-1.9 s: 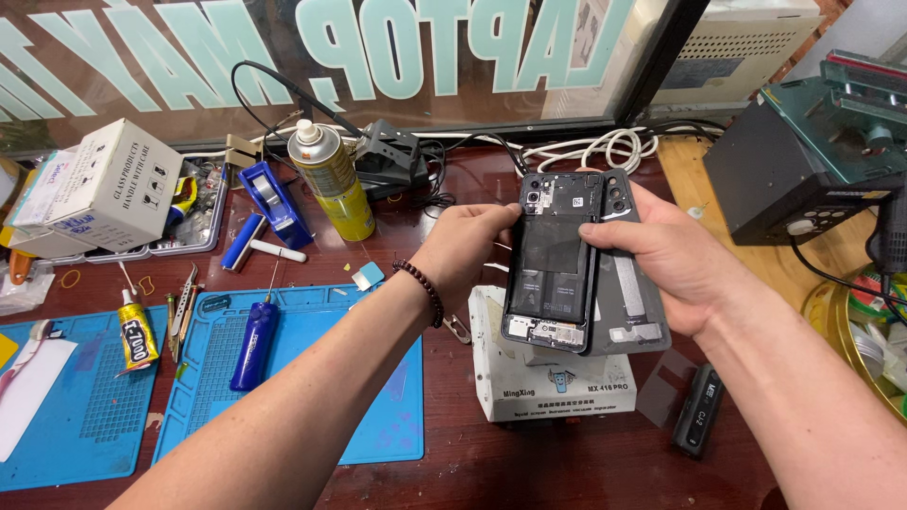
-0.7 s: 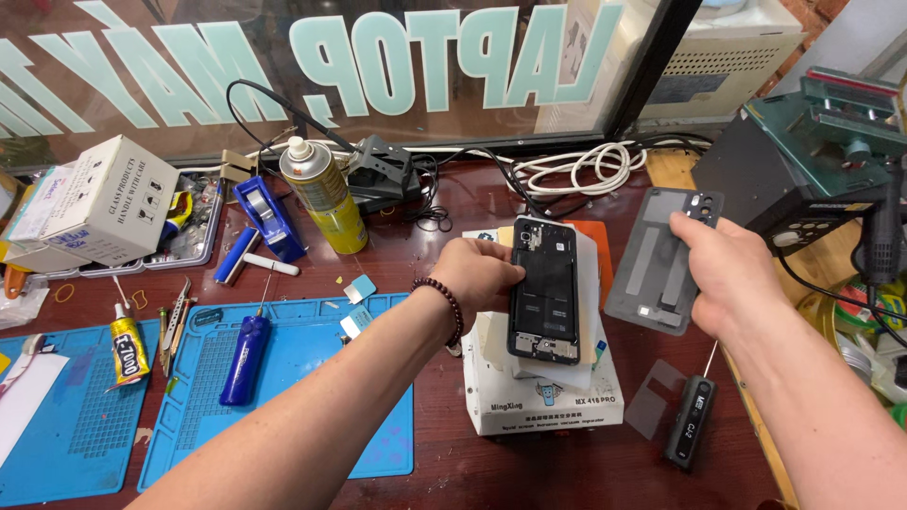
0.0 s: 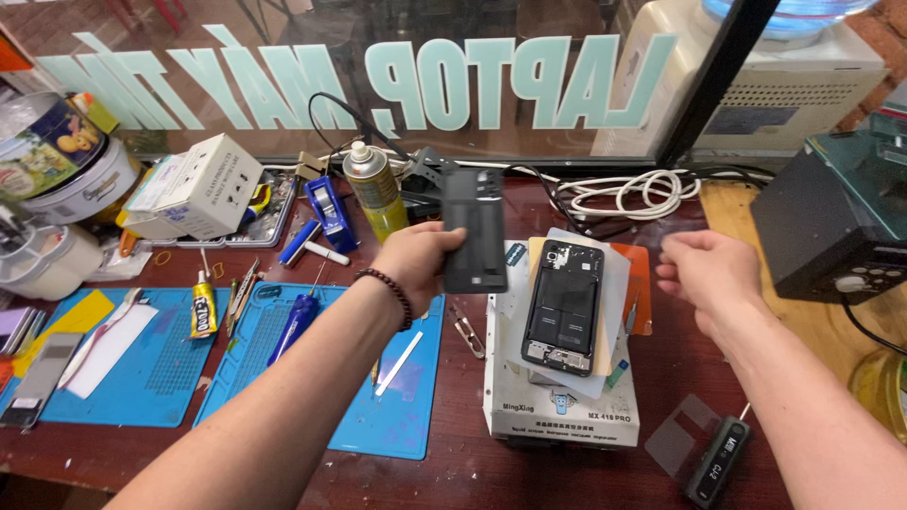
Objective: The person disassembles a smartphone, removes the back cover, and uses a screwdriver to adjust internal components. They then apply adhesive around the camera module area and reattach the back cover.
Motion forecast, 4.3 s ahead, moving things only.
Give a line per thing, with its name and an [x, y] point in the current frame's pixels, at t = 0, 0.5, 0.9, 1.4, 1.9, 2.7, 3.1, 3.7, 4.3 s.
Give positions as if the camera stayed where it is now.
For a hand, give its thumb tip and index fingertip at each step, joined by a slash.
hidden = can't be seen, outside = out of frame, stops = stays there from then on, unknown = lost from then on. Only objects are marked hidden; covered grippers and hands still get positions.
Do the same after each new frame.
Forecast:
dark gray phone back cover: [473, 229] [366, 340] [362, 365] stops
blue electric rotary tool with metal tip: [295, 326] [295, 326] [305, 309] [292, 319] [369, 335] [254, 347] [219, 343] [277, 335] [334, 376]
small light blue scraper with metal edge: [399, 284] [399, 284] [399, 284] [399, 284] [399, 284] [399, 284] [412, 285] [348, 193] [443, 196]
left hand: [462, 232]/[472, 231] [359, 342]/[360, 334] [346, 336]/[321, 320] [399, 313]/[406, 303] [434, 229]/[450, 245] [352, 281]/[365, 285] [345, 278]/[364, 281] [416, 248]/[439, 232] [471, 246]/[497, 227]
right hand: [662, 228]/[658, 232] [542, 221]/[537, 214] [463, 276]/[458, 272] [399, 261]/[407, 255] [432, 261]/[433, 277] [472, 323]/[482, 308] [457, 310]/[478, 290] [456, 209]/[453, 212] [506, 201]/[508, 209]

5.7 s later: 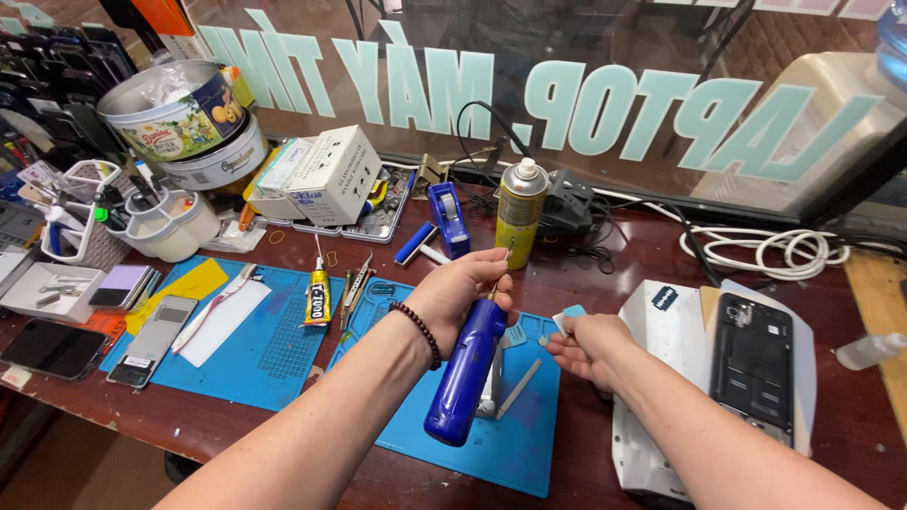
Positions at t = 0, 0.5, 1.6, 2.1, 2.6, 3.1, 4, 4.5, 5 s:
blue electric rotary tool with metal tip: [466, 370] [470, 366] [577, 384] [601, 391] [588, 384] [577, 374] stops
small light blue scraper with metal edge: [570, 319] [551, 299] hidden hidden hidden hidden hidden hidden hidden
dark razor blade: [665, 297] hidden [736, 227] [751, 223] [732, 212] [719, 204] [699, 224] [696, 220] [690, 221]
left hand: [505, 262]/[512, 252] [523, 269]/[534, 265] [663, 267]/[680, 269] [696, 265]/[699, 272] [678, 252]/[692, 260] [661, 248]/[670, 253] [656, 255]/[668, 262] stops
right hand: [565, 320]/[559, 329] [633, 289]/[658, 267] [738, 240]/[726, 240] [745, 237]/[739, 239] [727, 222]/[725, 219] [717, 216]/[715, 213] [697, 237]/[693, 232] [695, 232]/[692, 230] [689, 235]/[687, 230]

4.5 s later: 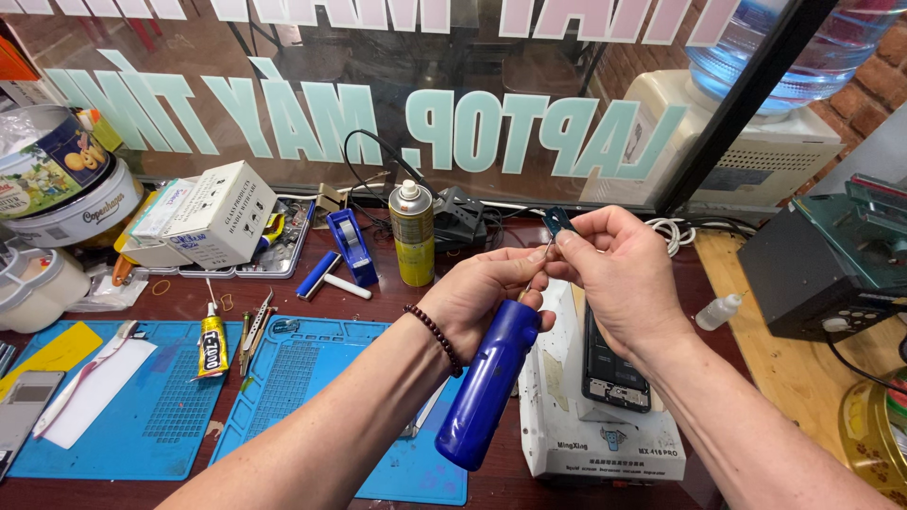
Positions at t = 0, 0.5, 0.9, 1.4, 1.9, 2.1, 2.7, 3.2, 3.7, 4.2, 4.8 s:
blue electric rotary tool with metal tip: [488, 382] [484, 382] [481, 376] [462, 399] [445, 401] [447, 400] [448, 397] [437, 393] [425, 410] [429, 403] [425, 396]
dark razor blade: [557, 221] [554, 222] [566, 210] [510, 259] [490, 263] [493, 258] [535, 254] [503, 268] [522, 241] [501, 271] [517, 243]
left hand: [536, 250]/[551, 256] [539, 255]/[551, 261] [528, 250]/[547, 253] [501, 277]/[516, 284] [488, 274]/[496, 283] [493, 272]/[499, 286] [503, 279]/[495, 289] [504, 283]/[494, 296] [493, 292]/[505, 293] [496, 291]/[498, 292] [491, 282]/[501, 280]
right hand: [563, 231]/[562, 230] [560, 234]/[559, 230] [570, 220]/[570, 218] [523, 255]/[518, 261] [503, 255]/[497, 263] [516, 252]/[508, 257] [517, 250]/[520, 248] [513, 255]/[514, 265] [531, 231]/[534, 253] [515, 273]/[515, 261] [532, 243]/[532, 234]

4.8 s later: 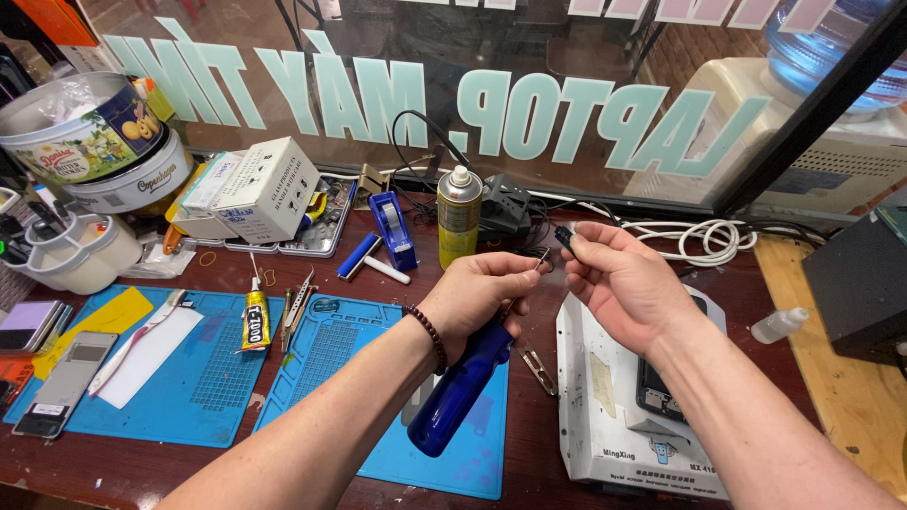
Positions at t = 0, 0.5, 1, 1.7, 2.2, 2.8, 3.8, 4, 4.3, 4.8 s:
blue electric rotary tool with metal tip: [461, 387] [465, 390] [466, 396] [426, 391] [444, 391] [462, 392] [480, 376] [521, 359] [614, 385] [719, 456]
dark razor blade: [564, 237] [548, 255] [577, 235] [526, 307] hidden hidden [513, 309] stops
left hand: [536, 275]/[545, 274] [542, 278]/[550, 275] [535, 283]/[543, 283] [464, 284]/[457, 287] [495, 288]/[490, 296] [517, 278]/[518, 287] [498, 265]/[510, 260] [505, 243]/[513, 239] [543, 250]/[548, 257] [597, 309]/[588, 314]
right hand: [581, 238]/[580, 228] [567, 253]/[567, 242] [592, 239]/[588, 236] [538, 306]/[534, 306] [525, 271]/[511, 285] [555, 261]/[545, 249] [525, 271]/[533, 295] [524, 269]/[530, 270] [579, 285]/[561, 306] [680, 352]/[657, 364]

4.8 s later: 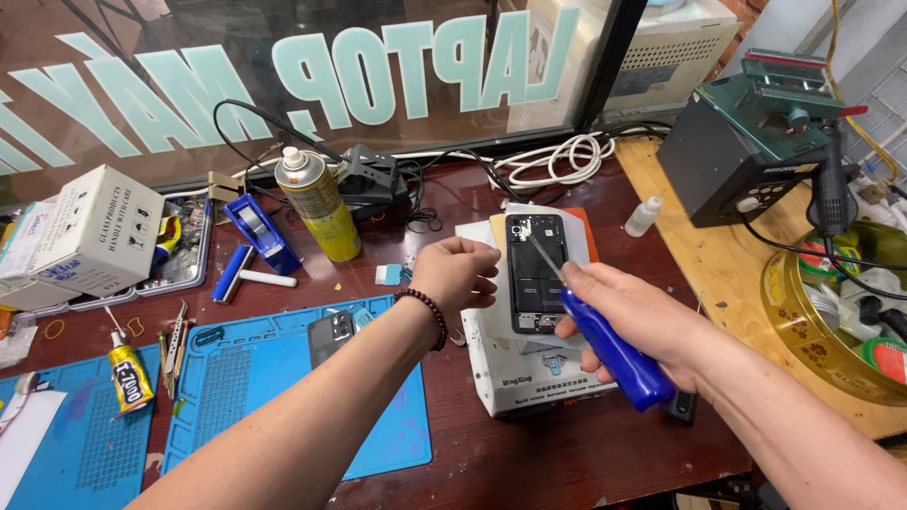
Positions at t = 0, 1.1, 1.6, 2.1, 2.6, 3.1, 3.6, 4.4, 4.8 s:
blue electric rotary tool with metal tip: [618, 350] [632, 342] [616, 340] [610, 340] [603, 340] [605, 334] [607, 336] [596, 342] [583, 345]
right hand: [563, 269]/[555, 286] [565, 297]/[540, 269] [553, 296]/[532, 269] [544, 295]/[522, 269] [542, 295]/[521, 268] [545, 291]/[521, 263] [545, 296]/[523, 265] [533, 294]/[517, 261] [523, 296]/[508, 265]

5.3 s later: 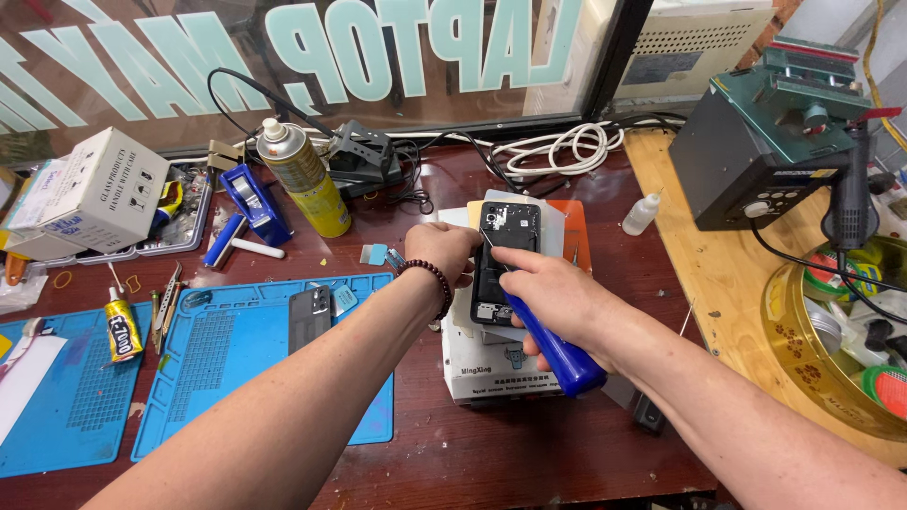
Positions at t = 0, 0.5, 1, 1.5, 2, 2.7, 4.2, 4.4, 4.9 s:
blue electric rotary tool with metal tip: [554, 340] [555, 337] [553, 332] [555, 332] [554, 336] [553, 332] [543, 317] [541, 314] [535, 312]
right hand: [504, 281]/[494, 250] [506, 277]/[498, 247] [504, 273]/[496, 243] [506, 273]/[499, 244] [504, 276]/[497, 247] [505, 273]/[497, 243] [499, 258]/[493, 229] [501, 256]/[496, 226] [499, 254]/[495, 222]

